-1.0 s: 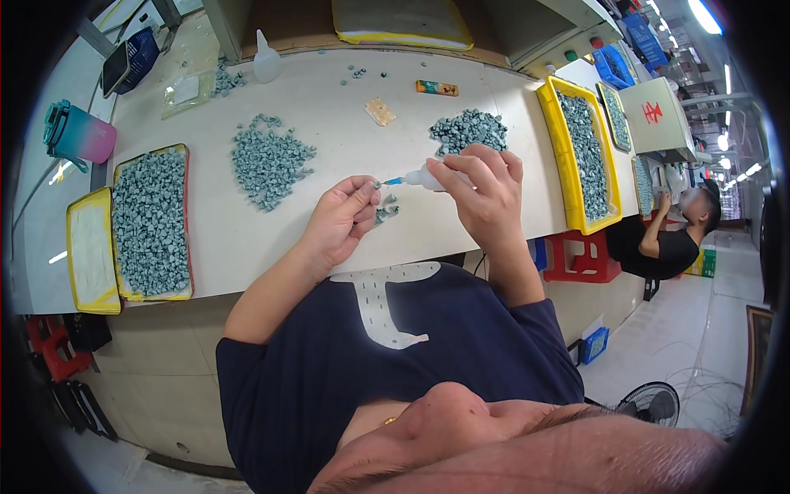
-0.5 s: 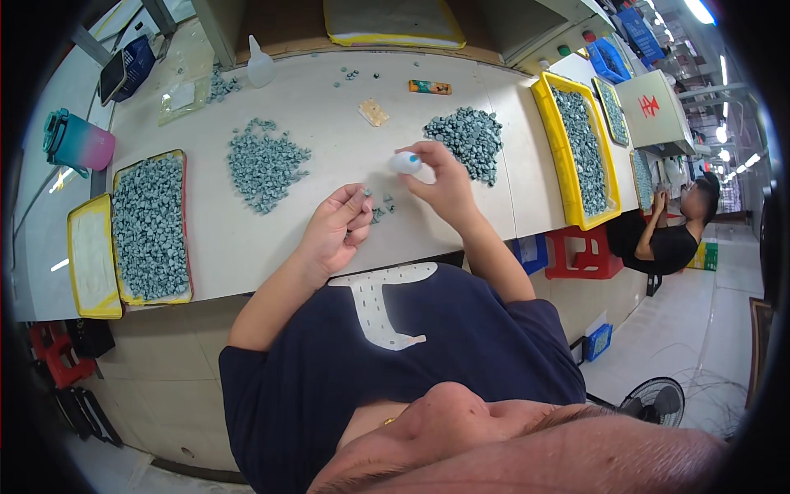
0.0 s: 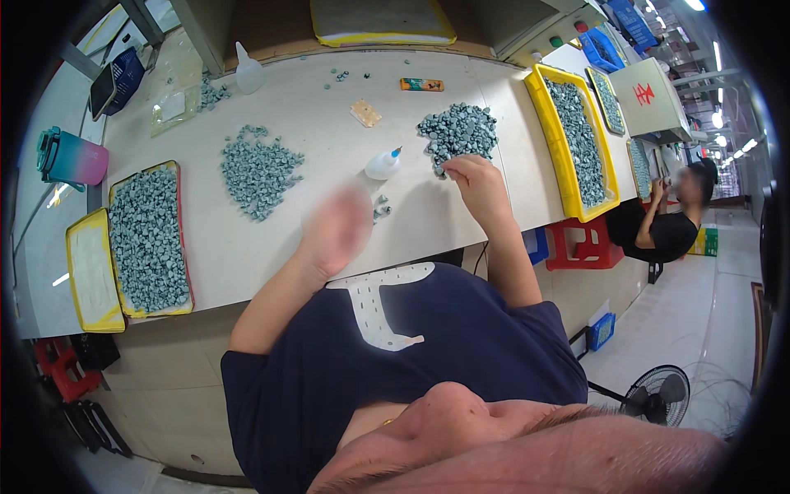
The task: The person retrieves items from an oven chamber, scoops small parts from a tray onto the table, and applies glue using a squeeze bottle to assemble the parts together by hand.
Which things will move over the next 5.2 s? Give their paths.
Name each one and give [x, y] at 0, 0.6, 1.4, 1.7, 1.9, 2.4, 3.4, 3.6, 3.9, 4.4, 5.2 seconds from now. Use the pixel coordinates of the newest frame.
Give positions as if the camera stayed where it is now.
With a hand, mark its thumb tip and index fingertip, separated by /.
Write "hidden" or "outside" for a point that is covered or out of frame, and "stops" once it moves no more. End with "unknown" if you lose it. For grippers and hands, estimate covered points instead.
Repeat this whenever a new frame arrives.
squeeze glue bottle with blue nozzle: [383, 165] [383, 165] [383, 165] [383, 165] [383, 165] [383, 165] [383, 165] [383, 165] [383, 165] [383, 165] [408, 166]
small dark grey-green plastic part: [443, 165] [437, 171] [374, 194] [373, 193] [373, 195] [374, 193] [374, 196] [375, 196] [373, 191] hidden hidden
handful of small grey-green parts: hidden hidden hidden [341, 205] [339, 209] [340, 207] [340, 214] [342, 215] [340, 207] [345, 213] [346, 227]
right hand: [450, 173]/[445, 165] [442, 180]/[442, 168] [383, 202]/[380, 187] [379, 208]/[378, 192] [377, 209]/[378, 196] [376, 203]/[381, 194] [380, 204]/[380, 199] [376, 202]/[382, 203] [382, 198]/[380, 194] [384, 179]/[394, 143] [397, 181]/[401, 150]

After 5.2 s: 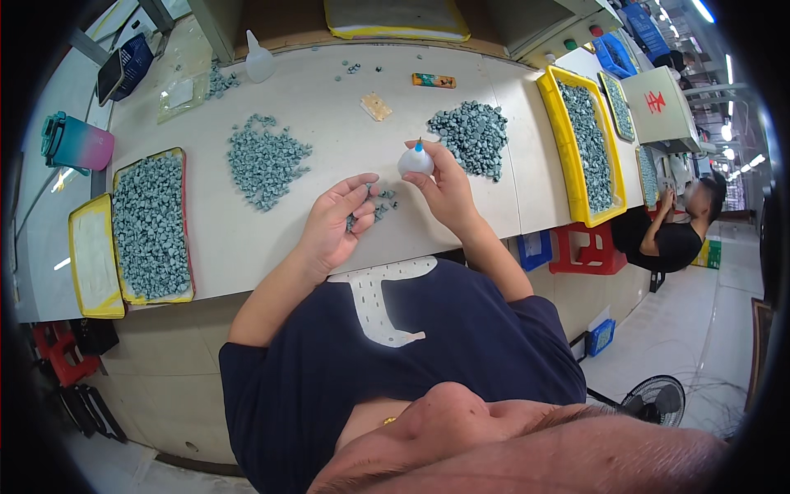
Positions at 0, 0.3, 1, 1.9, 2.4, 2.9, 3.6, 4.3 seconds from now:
squeeze glue bottle with blue nozzle: [416, 162] [419, 164] [419, 173] [426, 164] [430, 160] [389, 159] stops
small dark grey-green plastic part: hidden hidden hidden hidden hidden [435, 149] [423, 174] [379, 189]
left hand: [361, 186]/[375, 179] [358, 185]/[371, 175] [355, 179]/[363, 188] [357, 183]/[363, 189] [357, 184]/[363, 190] [357, 185]/[363, 191] [361, 187]/[366, 191] [364, 187]/[371, 196]
right hand: [404, 176]/[410, 146] [406, 180]/[415, 145] [418, 184]/[423, 155] unknown

